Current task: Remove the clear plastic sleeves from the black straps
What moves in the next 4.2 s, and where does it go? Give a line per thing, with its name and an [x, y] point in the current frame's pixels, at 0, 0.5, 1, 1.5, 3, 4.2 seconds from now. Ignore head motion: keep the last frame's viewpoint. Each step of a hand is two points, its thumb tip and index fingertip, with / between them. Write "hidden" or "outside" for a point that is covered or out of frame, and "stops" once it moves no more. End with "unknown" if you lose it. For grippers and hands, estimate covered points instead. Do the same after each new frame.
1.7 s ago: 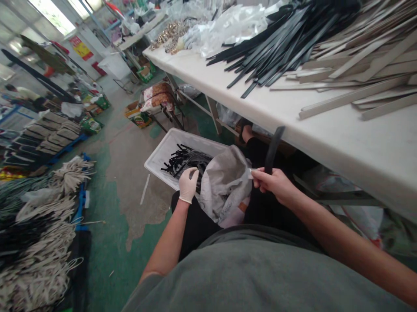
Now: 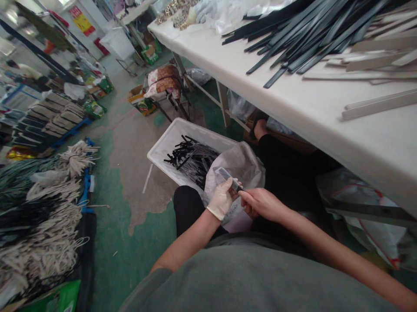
black strap: [237, 187] [244, 187] [229, 172] [236, 184] [252, 203] [236, 172]
clear plastic sleeve: [225, 177] [222, 177] [183, 150] [216, 172] [231, 196] [233, 189]
left hand: [230, 175]/[232, 179] [231, 178]/[235, 179] [207, 162]/[214, 156] [227, 176]/[233, 177] [208, 171]/[223, 172] [248, 189]/[249, 192]
right hand: [241, 194]/[245, 208] [248, 191]/[240, 173] [247, 187]/[247, 183] [242, 193]/[247, 195] [255, 197]/[252, 203] [234, 161]/[229, 164]

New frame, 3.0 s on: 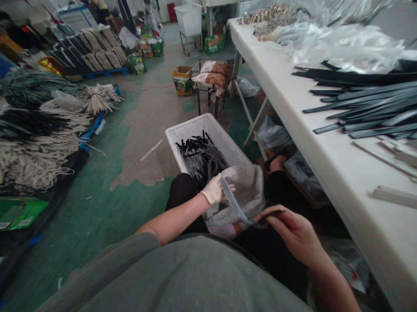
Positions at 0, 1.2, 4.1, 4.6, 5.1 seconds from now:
black strap: [251, 220] [257, 187] hidden hidden hidden
clear plastic sleeve: [235, 205] [244, 199] hidden hidden hidden
clear plastic sleeve: hidden hidden [234, 186] [242, 186] [251, 203]
left hand: [220, 173]/[232, 181] [259, 207]/[256, 209] [237, 186]/[237, 189] [239, 186]/[240, 184] [241, 201]/[241, 196]
right hand: [266, 216]/[258, 219] [263, 177]/[255, 177] [303, 208]/[295, 205] [279, 201]/[268, 200] [256, 211]/[250, 216]

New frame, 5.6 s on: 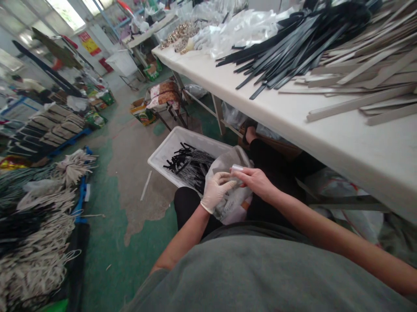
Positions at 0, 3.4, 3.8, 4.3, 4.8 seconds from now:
clear plastic sleeve: [237, 170] [221, 189] [211, 188] [218, 190] [217, 189]
bunch of black straps: hidden [375, 155] [239, 179] [242, 182] [238, 185]
left hand: [237, 183]/[232, 177] [217, 183]/[220, 183] [207, 184]/[209, 187] [215, 183]/[217, 185] [215, 182]/[217, 185]
right hand: [232, 173]/[229, 177] [294, 152]/[286, 166] [230, 187]/[239, 190] [237, 180]/[235, 185] [230, 189]/[235, 191]

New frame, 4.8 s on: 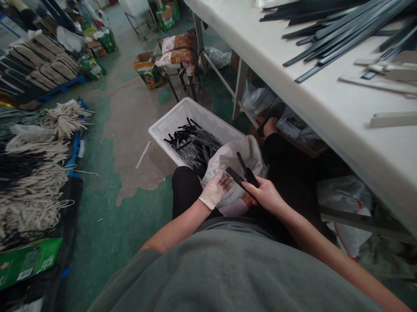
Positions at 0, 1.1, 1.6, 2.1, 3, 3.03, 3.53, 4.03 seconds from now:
clear plastic sleeve: [223, 179] [224, 177] [211, 165] [212, 167] [196, 135] [197, 138] [211, 160] [216, 165]
bunch of black straps: [251, 180] [251, 187] [255, 190] [255, 189] [240, 169] [239, 171] [244, 186] [247, 192]
black strap: [237, 179] [240, 189] [236, 189] [236, 190] [226, 167] [226, 168] [231, 182] [235, 187]
left hand: [224, 171]/[225, 173] [228, 171]/[229, 172] [214, 164]/[216, 168] [217, 166]/[219, 169] [219, 156]/[225, 158] [219, 157]/[224, 159] [217, 164]/[222, 162] [218, 166]/[224, 164]
right hand: [241, 183]/[245, 186] [239, 184]/[243, 191] [244, 190]/[244, 197] [242, 194]/[241, 194] [234, 176]/[235, 178] [233, 178]/[235, 180] [238, 189]/[240, 193] [245, 198]/[247, 203]

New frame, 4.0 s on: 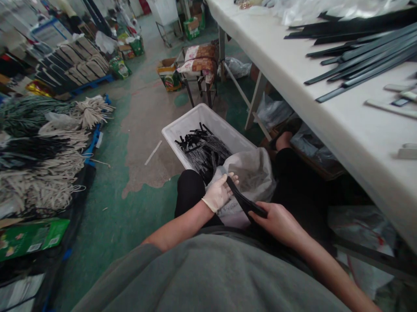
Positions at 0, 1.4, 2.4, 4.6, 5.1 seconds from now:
clear plastic sleeve: [224, 174] [244, 209] [272, 199] hidden hidden
bunch of black straps: [253, 206] [310, 215] [313, 160] [300, 191] [300, 183]
black strap: [241, 199] [255, 224] [272, 199] hidden hidden
left hand: [225, 175]/[232, 174] [221, 167]/[232, 171] [253, 203]/[258, 203] [227, 197]/[226, 196] [238, 178]/[238, 178]
right hand: [250, 212]/[252, 217] [282, 227]/[280, 230] [299, 163]/[283, 156] [298, 191]/[296, 186] [280, 188]/[280, 194]

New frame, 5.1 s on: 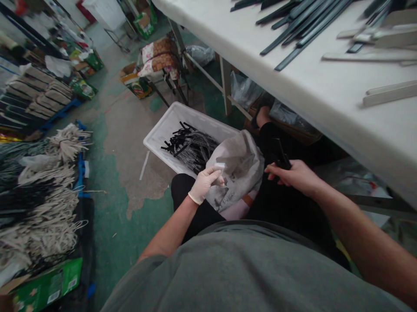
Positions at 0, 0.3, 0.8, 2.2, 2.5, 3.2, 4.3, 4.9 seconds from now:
bunch of black straps: [281, 159] [250, 159] [276, 126] [303, 105] [287, 127] [253, 174] [242, 170] [241, 180]
clear plastic sleeve: [220, 168] [234, 172] [242, 162] [248, 155] [236, 157] [195, 161] [223, 179] [209, 170]
left hand: [222, 171]/[224, 170] [241, 185]/[238, 182] [227, 200]/[224, 198] [226, 216]/[219, 214] [213, 192]/[215, 211] [199, 157]/[198, 162] [229, 176]/[232, 177] [218, 168]/[221, 173]
right hand: [264, 169]/[266, 175] [235, 172]/[243, 176] [258, 137]/[263, 140] [281, 109]/[283, 111] unknown

